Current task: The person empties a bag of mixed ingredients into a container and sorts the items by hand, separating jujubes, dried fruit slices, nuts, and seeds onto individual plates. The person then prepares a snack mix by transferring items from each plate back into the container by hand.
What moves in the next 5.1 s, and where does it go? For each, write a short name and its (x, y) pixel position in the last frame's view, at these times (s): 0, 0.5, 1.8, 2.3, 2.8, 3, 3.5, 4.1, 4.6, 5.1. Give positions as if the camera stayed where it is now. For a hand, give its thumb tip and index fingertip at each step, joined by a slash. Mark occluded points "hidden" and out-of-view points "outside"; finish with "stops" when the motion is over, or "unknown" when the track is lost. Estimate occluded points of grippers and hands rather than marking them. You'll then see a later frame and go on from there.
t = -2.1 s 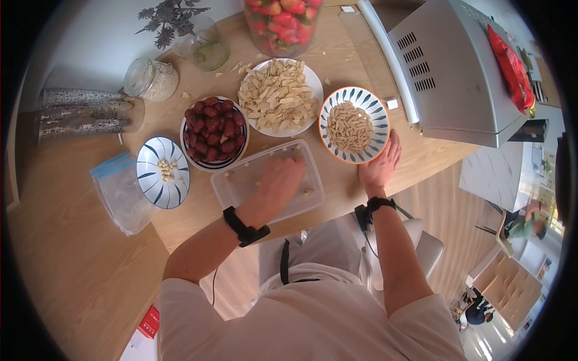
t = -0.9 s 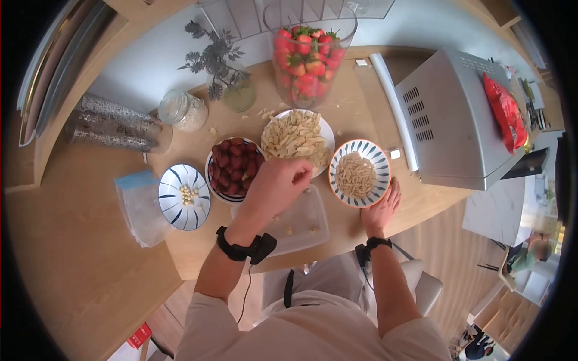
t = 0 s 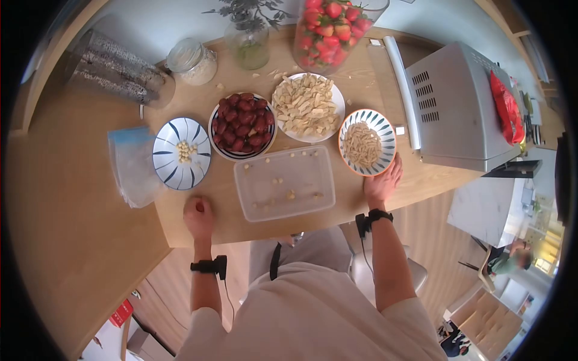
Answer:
pinch of round pale seeds: hidden hidden hidden (280, 185) (224, 174) (190, 158) hidden hidden hidden hidden
left hand: (205, 197)/(203, 204) (204, 199)/(202, 207) (203, 199)/(201, 206) (204, 200)/(203, 206) (204, 200)/(201, 203) (204, 200)/(201, 201) (205, 200)/(201, 200) (204, 200)/(202, 205) (195, 206)/(193, 212) (189, 205)/(188, 211)
right hand: (370, 161)/(394, 152) (391, 178)/(400, 173) (302, 185)/(299, 181) (286, 193)/(286, 190) (224, 179)/(226, 175) (194, 162)/(194, 157) (190, 166)/(194, 159) (296, 184)/(310, 164) (285, 177)/(309, 150) (291, 172)/(297, 156)

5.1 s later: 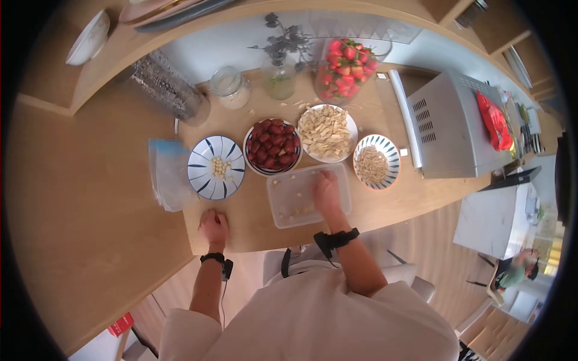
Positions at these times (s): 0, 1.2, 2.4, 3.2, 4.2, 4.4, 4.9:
pinch of round pale seeds: hidden hidden (282, 211) (281, 211) (274, 199) (253, 186) hidden
right hand: (313, 188)/(318, 174) (292, 213)/(286, 200) (282, 217)/(279, 203) (282, 216)/(281, 201) (277, 201)/(275, 197) (255, 193)/(253, 186) (237, 174)/(235, 165)

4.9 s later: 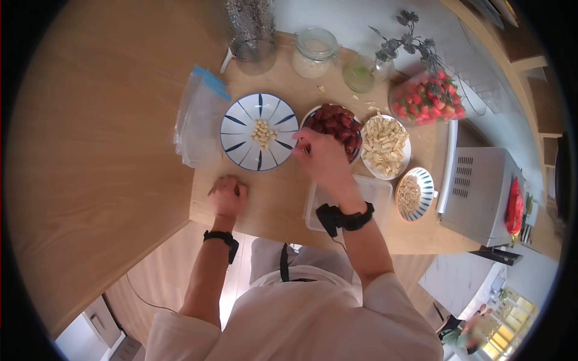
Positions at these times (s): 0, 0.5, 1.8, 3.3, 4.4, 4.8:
right hand: (296, 154)/(298, 142) (326, 199)/(333, 180) (321, 196)/(321, 195) (337, 215)/(346, 210) (340, 209)/(344, 211) (338, 207)/(342, 209)

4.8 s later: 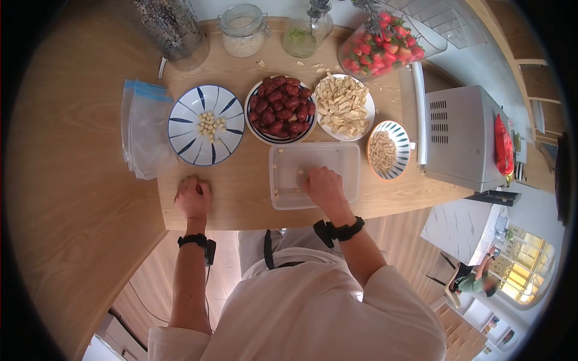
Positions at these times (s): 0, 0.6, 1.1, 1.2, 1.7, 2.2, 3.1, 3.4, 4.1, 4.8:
right hand: (306, 182)/(311, 182) (343, 143)/(353, 131) (299, 191)/(305, 170) (299, 189)/(306, 169) (303, 176)/(306, 171) (302, 180)/(306, 177) (340, 171)/(344, 167) (334, 178)/(335, 175) (334, 182)/(332, 185) (339, 176)/(337, 175)

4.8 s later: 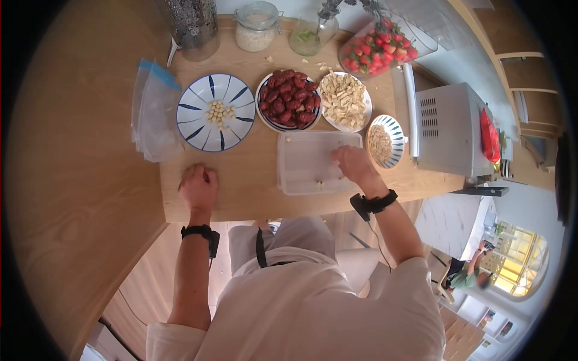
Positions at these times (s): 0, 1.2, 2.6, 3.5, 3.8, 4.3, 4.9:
right hand: (341, 165)/(340, 165) (342, 167)/(342, 170) (354, 159)/(354, 149) (312, 182)/(308, 182) (293, 172)/(294, 165) (294, 167)/(291, 142) (287, 179)/(287, 156)

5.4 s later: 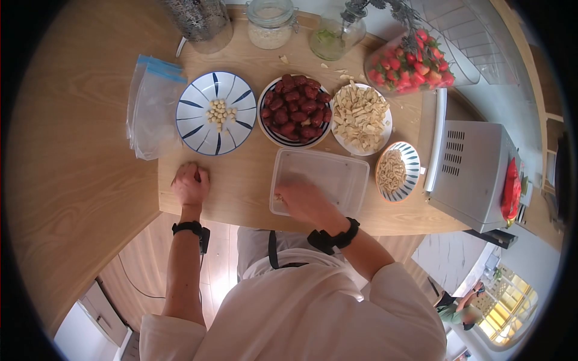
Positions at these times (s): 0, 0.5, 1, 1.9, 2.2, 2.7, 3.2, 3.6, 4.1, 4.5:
clear plastic container: (319, 184) (312, 190) (295, 188) (296, 187) (293, 185) (288, 180) (291, 185) stops
pinch of round pale seeds: (279, 197) (274, 203) (258, 199) (274, 205) (279, 206) (271, 203) (221, 111) (217, 129) hidden hidden
right hand: (285, 200)/(284, 197) (278, 206)/(279, 205) (258, 204)/(257, 199) (302, 197)/(303, 192) (299, 192)/(305, 181) (295, 181)/(299, 172) (294, 184)/(300, 174) (294, 186)/(300, 179) (268, 199)/(271, 192) (256, 193)/(257, 187)

